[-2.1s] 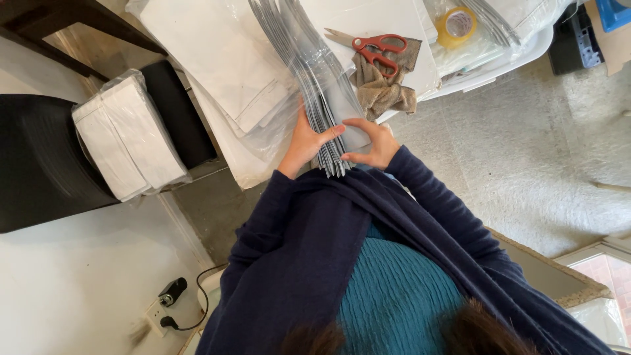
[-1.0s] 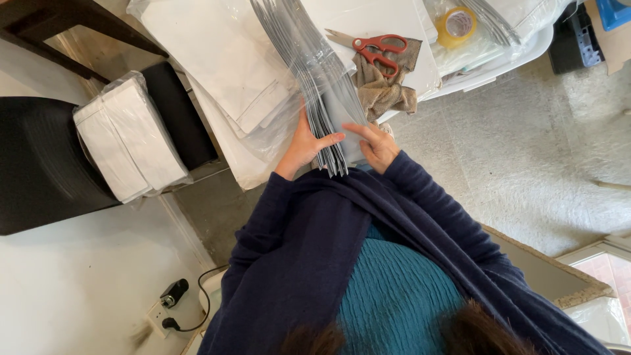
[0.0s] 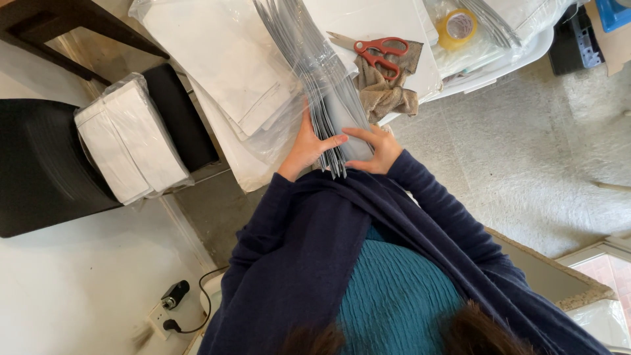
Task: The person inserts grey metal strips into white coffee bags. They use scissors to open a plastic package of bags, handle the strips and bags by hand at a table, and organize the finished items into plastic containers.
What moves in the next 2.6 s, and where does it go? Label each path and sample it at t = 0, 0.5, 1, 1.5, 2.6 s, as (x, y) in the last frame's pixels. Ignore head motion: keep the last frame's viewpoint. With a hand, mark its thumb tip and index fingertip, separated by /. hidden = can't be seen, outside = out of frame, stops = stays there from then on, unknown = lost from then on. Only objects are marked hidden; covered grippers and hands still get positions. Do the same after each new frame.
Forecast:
bundle of white coffee bags: hidden hidden hidden (328, 85) (524, 101)
left hand: (347, 138)/(308, 94) (350, 136)/(304, 93) (347, 134)/(304, 92) (329, 131)/(307, 97) (325, 114)/(303, 91)
right hand: (346, 164)/(344, 131) (355, 145)/(345, 117) (343, 159)/(342, 138) (339, 133)/(355, 113) (556, 92)/(555, 86)

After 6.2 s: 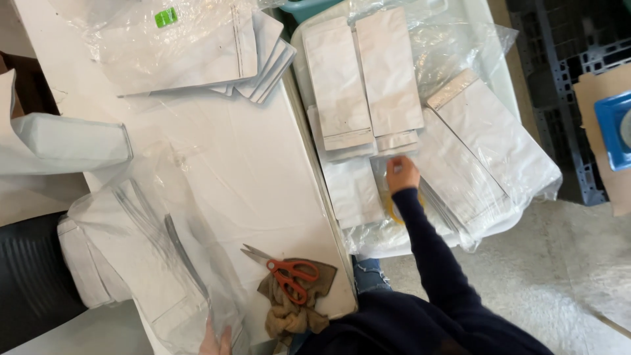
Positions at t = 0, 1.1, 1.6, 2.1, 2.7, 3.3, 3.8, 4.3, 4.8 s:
stack of white coffee bags: (202, 281) (186, 263) (173, 269) (152, 309) (137, 349) (153, 341) (148, 346) (144, 351) (150, 347)
pile of flat white coffee bags: (143, 261) (143, 261) (136, 256) (92, 346) hidden hidden hidden hidden hidden
clear plastic package: (158, 247) (159, 241) (166, 218) (136, 253) (127, 291) (147, 290) (130, 315) (140, 308) (138, 314)
left hand: (225, 329)/(209, 309) (185, 290)/(154, 280) (194, 256)/(147, 245) outside/(106, 338) outside outside/(178, 336) outside outside/(155, 354) outside
right hand: (389, 160)/(391, 161) (219, 322)/(224, 294) (207, 323)/(204, 295) (193, 322)/(197, 291) outside/(179, 334) outside (218, 354)/(215, 332) outside/(201, 348) (224, 344)/(215, 333)

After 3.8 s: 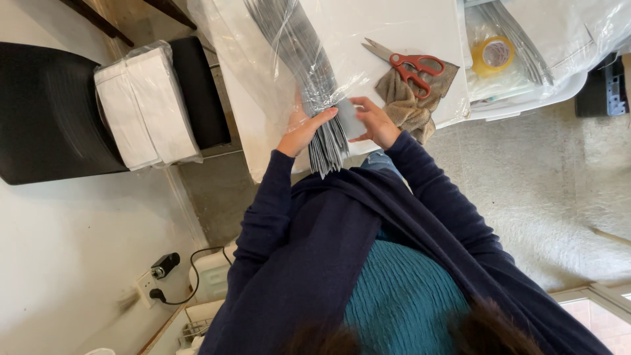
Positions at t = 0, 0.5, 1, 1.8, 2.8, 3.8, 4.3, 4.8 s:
left hand: (351, 108)/(309, 85) (342, 111)/(311, 86) (345, 107)/(301, 81) (337, 111)/(310, 87) (338, 113)/(312, 88) (344, 108)/(303, 82) (340, 114)/(313, 87) (345, 111)/(311, 83)
right hand: (357, 112)/(349, 98) (363, 102)/(354, 89) (364, 103)/(356, 91) (345, 138)/(346, 102) (355, 125)/(345, 108) (361, 130)/(350, 102) (338, 146)/(338, 112) (354, 123)/(345, 100)

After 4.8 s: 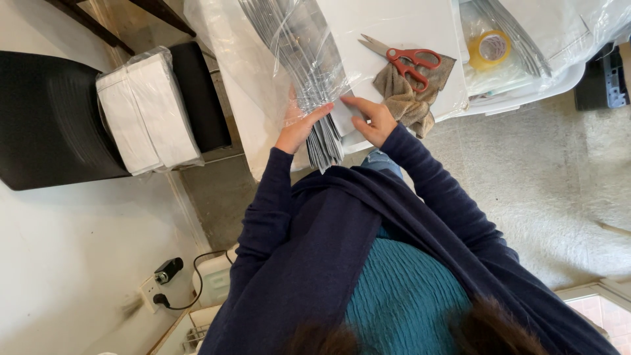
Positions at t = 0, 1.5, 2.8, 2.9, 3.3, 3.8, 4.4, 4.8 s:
left hand: (342, 104)/(308, 78) (335, 105)/(304, 79) (336, 103)/(298, 82) (335, 104)/(298, 82) (336, 103)/(298, 82) (338, 100)/(299, 75) (338, 105)/(298, 78) (337, 103)/(295, 82)
right hand: (352, 117)/(343, 94) (338, 134)/(338, 113) (356, 127)/(339, 110) (346, 136)/(336, 117) (338, 162)/(335, 115) (357, 133)/(345, 118) (334, 138)/(348, 124) (341, 132)/(346, 110)

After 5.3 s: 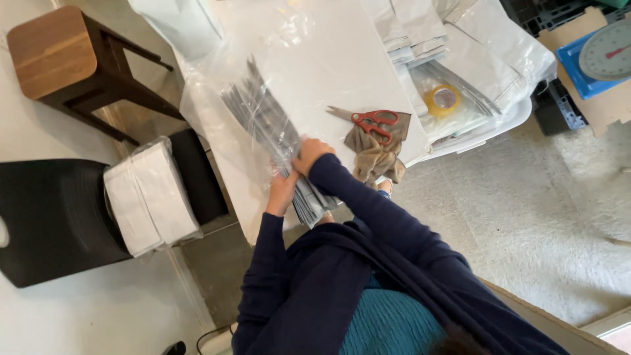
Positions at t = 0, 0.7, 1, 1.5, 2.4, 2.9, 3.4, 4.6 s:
bundle of white coffee bags: (283, 133) (418, 174) (453, 108) (325, 67) (333, 100) stops
clear plastic package: (242, 118) (244, 113) (248, 116) (254, 121) (263, 130) (265, 134) stops
left hand: (302, 163)/(294, 156) (296, 169)/(273, 159) (293, 173)/(288, 169) (300, 168)/(276, 160) (309, 166)/(277, 155) stops
right hand: (293, 157)/(305, 148) (432, 166)/(424, 158) (479, 107)/(468, 106) (334, 69)/(340, 61) (304, 189)/(301, 171) (309, 188)/(308, 165) (317, 192)/(308, 164) (313, 197)/(308, 173)

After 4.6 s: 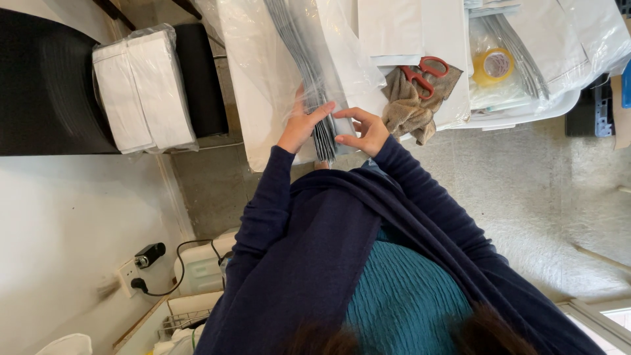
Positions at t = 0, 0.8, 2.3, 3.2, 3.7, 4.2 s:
right hand: (335, 139)/(336, 111) (332, 137)/(337, 113) (339, 133)/(328, 123) (343, 136)/(330, 126) (328, 150)/(325, 127) (347, 140)/(331, 111)

